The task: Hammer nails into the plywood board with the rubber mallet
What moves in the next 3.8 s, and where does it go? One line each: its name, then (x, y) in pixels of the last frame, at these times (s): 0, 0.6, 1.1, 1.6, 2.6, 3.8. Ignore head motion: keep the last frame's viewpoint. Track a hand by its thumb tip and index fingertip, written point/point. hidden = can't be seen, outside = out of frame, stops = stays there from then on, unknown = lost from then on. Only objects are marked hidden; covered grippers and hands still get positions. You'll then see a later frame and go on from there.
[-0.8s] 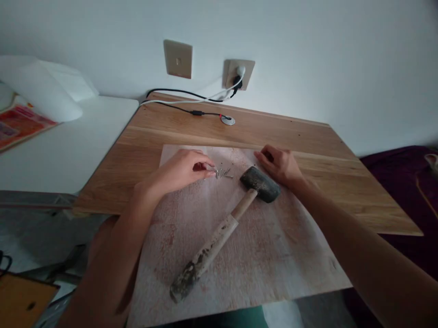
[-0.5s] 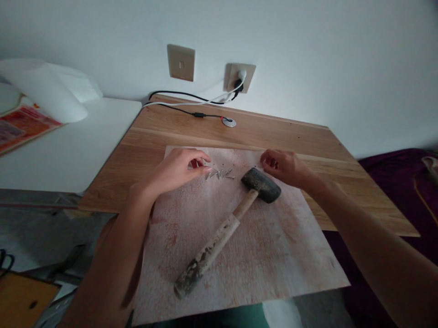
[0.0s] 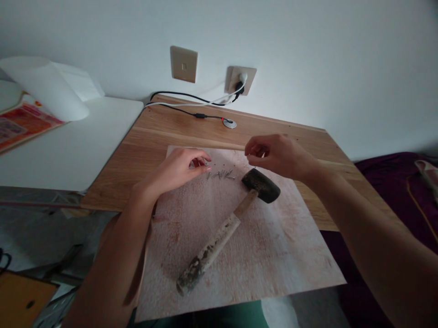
black rubber mallet with wooden handle: (246, 204) (246, 204) (245, 204) (260, 209) (268, 212) (270, 212)
left hand: (211, 168)/(212, 164) (204, 164)/(201, 170) (206, 165)/(204, 168) (205, 166)/(204, 167) (206, 165)/(205, 168) (213, 176)/(213, 172)
right hand: (250, 159)/(248, 158) (264, 170)/(263, 175) (225, 229)/(219, 212) (248, 239)/(243, 235) (268, 235)/(271, 224) (276, 229)/(272, 222)

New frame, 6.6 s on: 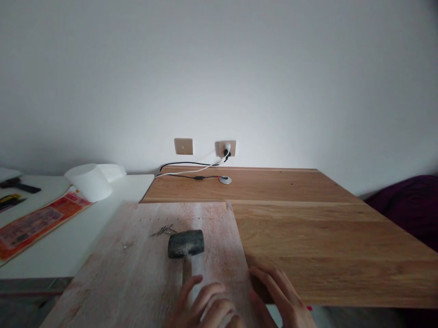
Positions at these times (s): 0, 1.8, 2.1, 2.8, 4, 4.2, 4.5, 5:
black rubber mallet with wooden handle: (187, 264) (187, 264) (217, 263) (290, 261) (224, 214) (224, 214) (224, 211) (226, 208)
plywood board: (164, 273) hidden (246, 288) stops
small steel nail: hidden hidden hidden hidden hidden (219, 240) (201, 231) (202, 228)

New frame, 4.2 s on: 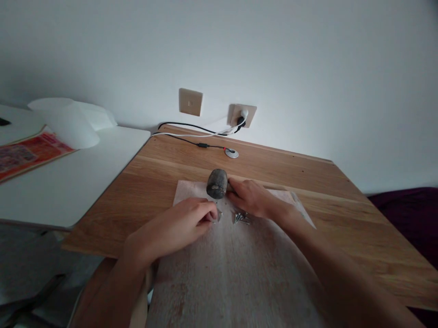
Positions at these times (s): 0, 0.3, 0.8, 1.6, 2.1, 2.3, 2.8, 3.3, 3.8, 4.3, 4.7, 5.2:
black rubber mallet with wooden handle: (225, 188) (226, 185) (231, 182) (230, 180) stops
small steel nail: (218, 215) (199, 202) (201, 199) (205, 198) (204, 201) (205, 201) stops
left hand: (205, 223)/(212, 227) (192, 208)/(203, 205) (200, 202)/(209, 198) (202, 202)/(213, 198) (200, 205)/(210, 203) (204, 204)/(212, 202) (207, 202)/(212, 203) (209, 201)/(214, 203) (210, 201)/(214, 203) (208, 201)/(214, 198) (207, 202)/(214, 196) (207, 201)/(204, 203)

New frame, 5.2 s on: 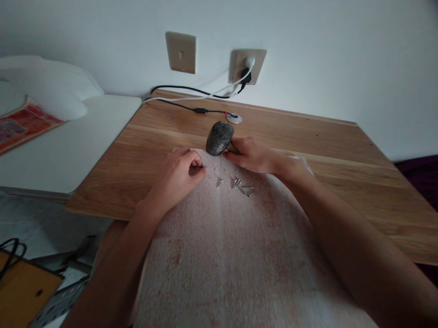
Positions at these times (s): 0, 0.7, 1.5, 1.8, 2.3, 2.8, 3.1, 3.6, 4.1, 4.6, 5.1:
black rubber mallet with wooden handle: (228, 144) (228, 144) (228, 142) (232, 141) (230, 146) (231, 153) (231, 152) (231, 153) (219, 156) (230, 149) (234, 151)
left hand: (202, 168)/(199, 170) (202, 169)/(201, 169) (203, 169)/(201, 170) (203, 170)/(201, 171) (204, 169)/(202, 170) (207, 168)/(204, 168) (206, 168)/(204, 170) (206, 167)/(205, 170) (211, 174)/(203, 158) (205, 170)/(202, 169) (205, 169)/(202, 169)
right hand: (226, 155)/(228, 158) (227, 154)/(228, 158) (230, 152)/(234, 157) (233, 152)/(239, 156) (231, 157)/(237, 159) (231, 162)/(236, 167) (232, 163)/(235, 168) (233, 163)/(234, 166) (223, 166)/(221, 166) (235, 159)/(232, 161) (233, 162)/(238, 167)

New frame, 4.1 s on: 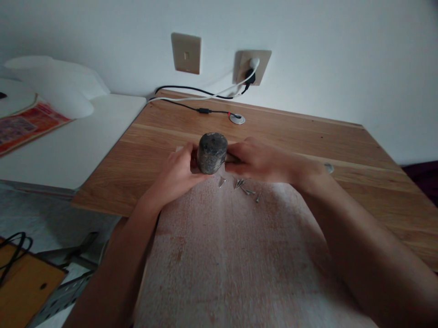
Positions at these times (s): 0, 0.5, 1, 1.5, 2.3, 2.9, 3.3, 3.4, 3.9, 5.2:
black rubber mallet with wooden handle: (222, 156) (233, 149) (237, 151) (237, 152) (237, 151) (233, 150) (232, 150) (228, 154) (228, 154) (236, 150)
left hand: (213, 174)/(206, 157) (207, 169)/(204, 168) (207, 169)/(205, 169) (205, 168)/(205, 170) (205, 169)/(206, 169) (204, 169)/(202, 170) (204, 172)/(203, 169) (205, 172)/(204, 168) (211, 172)/(205, 165) (208, 167)/(207, 171)
right hand: (226, 165)/(224, 166) (237, 159)/(234, 161) (235, 162)/(240, 167) (235, 163)/(237, 165) (234, 163)/(238, 163) (229, 162)/(236, 164) (228, 162)/(235, 165) (228, 163)/(234, 166) (227, 162)/(231, 166) (233, 160)/(237, 165)

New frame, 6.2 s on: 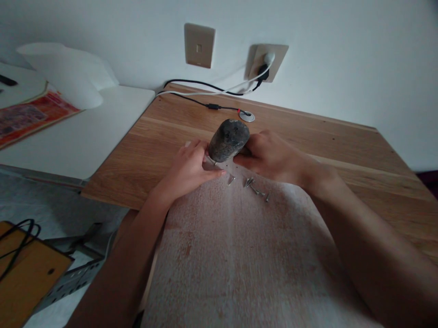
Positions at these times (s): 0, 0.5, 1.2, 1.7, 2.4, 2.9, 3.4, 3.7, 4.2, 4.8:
small steel nail: (232, 178) (232, 178) (232, 178) (232, 178) (232, 178) (232, 178) (232, 178) (232, 178) (233, 180) (226, 157)
left hand: (223, 173)/(212, 159) (223, 172)/(215, 157) (222, 173)/(216, 155) (222, 173)/(213, 158) (223, 172)/(217, 154) (222, 172)/(216, 154) (221, 173)/(215, 153) (230, 173)/(225, 165) (229, 180)/(229, 185) (221, 157)/(222, 160)

